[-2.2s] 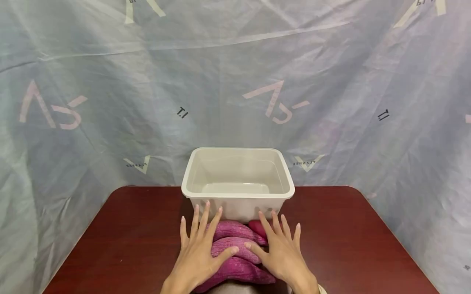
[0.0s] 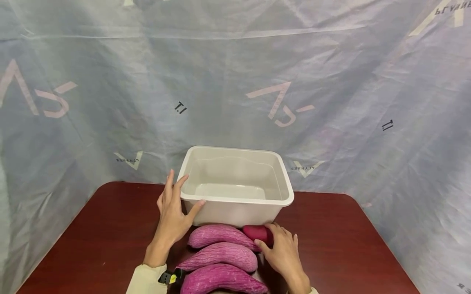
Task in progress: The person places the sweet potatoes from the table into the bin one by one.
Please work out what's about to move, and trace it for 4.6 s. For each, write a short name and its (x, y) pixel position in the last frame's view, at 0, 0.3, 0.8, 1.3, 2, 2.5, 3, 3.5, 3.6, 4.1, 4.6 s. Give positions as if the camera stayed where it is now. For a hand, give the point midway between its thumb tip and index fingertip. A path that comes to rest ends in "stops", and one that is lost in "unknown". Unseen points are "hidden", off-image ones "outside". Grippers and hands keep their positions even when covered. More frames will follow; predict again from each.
small dark red sweet potato: (258, 234) (258, 234) (259, 232) (260, 233) (261, 233) (263, 232) (258, 228) (250, 225) (248, 223) (242, 205) (240, 194)
right hand: (260, 233) (263, 234) (264, 235) (263, 235) (264, 236) (266, 235) (263, 231) (256, 228) (255, 226) (250, 208) (246, 197)

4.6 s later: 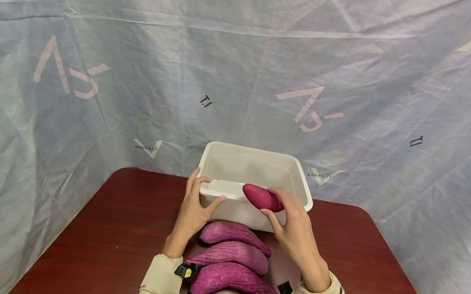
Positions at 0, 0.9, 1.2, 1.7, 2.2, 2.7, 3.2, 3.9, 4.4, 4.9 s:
small dark red sweet potato: (263, 198) (259, 180) (259, 180) (257, 179) (256, 175) (268, 193) stops
right hand: (266, 201) (262, 184) (262, 183) (259, 182) (257, 178) (258, 177) (259, 184) (257, 203) (259, 218) (257, 234)

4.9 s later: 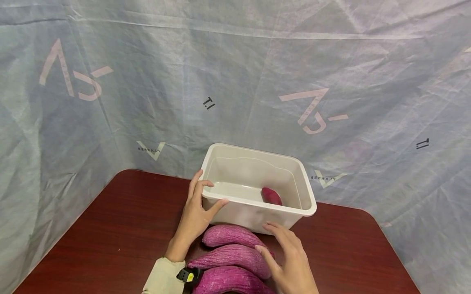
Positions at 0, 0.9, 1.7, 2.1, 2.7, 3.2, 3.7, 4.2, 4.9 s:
long pale purple sweet potato: (233, 256) (233, 256) (233, 256) (233, 256) (233, 255) (233, 255) (234, 251) (240, 247) (247, 241)
right hand: (260, 238) (254, 255) (253, 257) (253, 259) (251, 257) (252, 258) (254, 255) (261, 251) (269, 246)

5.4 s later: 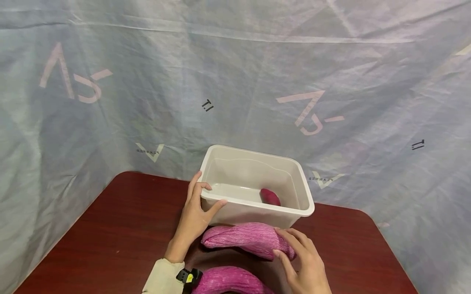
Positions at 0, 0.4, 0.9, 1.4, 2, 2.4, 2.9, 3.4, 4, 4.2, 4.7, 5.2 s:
long pale purple sweet potato: (252, 236) (254, 224) (250, 202) (252, 187) (254, 182) (252, 186) (251, 196) stops
right hand: (276, 241) (280, 232) (276, 211) (278, 194) (275, 188) (273, 190) (270, 194) (269, 201) (264, 218) (261, 224) (251, 240) (242, 255)

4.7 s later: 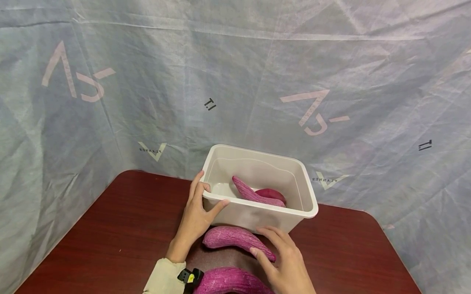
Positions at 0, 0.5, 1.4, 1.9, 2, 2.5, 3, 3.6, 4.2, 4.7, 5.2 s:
large curved magenta sweet potato: (233, 280) (233, 280) (233, 280) (235, 278) (234, 278) (235, 278) (235, 278) (233, 280) (233, 278) (235, 274) (241, 264)
right hand: (253, 241) (244, 256) (233, 271) (233, 274) (233, 275) (231, 275) (230, 278) (231, 280) (231, 278) (235, 275) (243, 263)

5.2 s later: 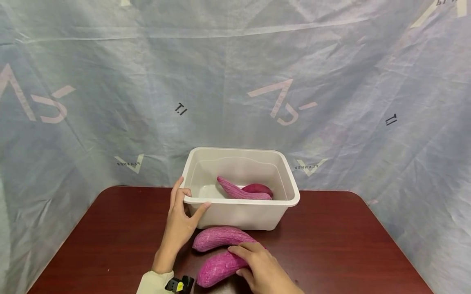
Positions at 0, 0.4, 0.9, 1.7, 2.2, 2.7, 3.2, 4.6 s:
large curved magenta sweet potato: (231, 262) (233, 249) (231, 240) (228, 215) (227, 199) (225, 185) (223, 175) (219, 194)
right hand: (233, 261) (235, 249) (234, 239) (233, 214) (230, 199) (228, 185) (227, 174) (224, 174)

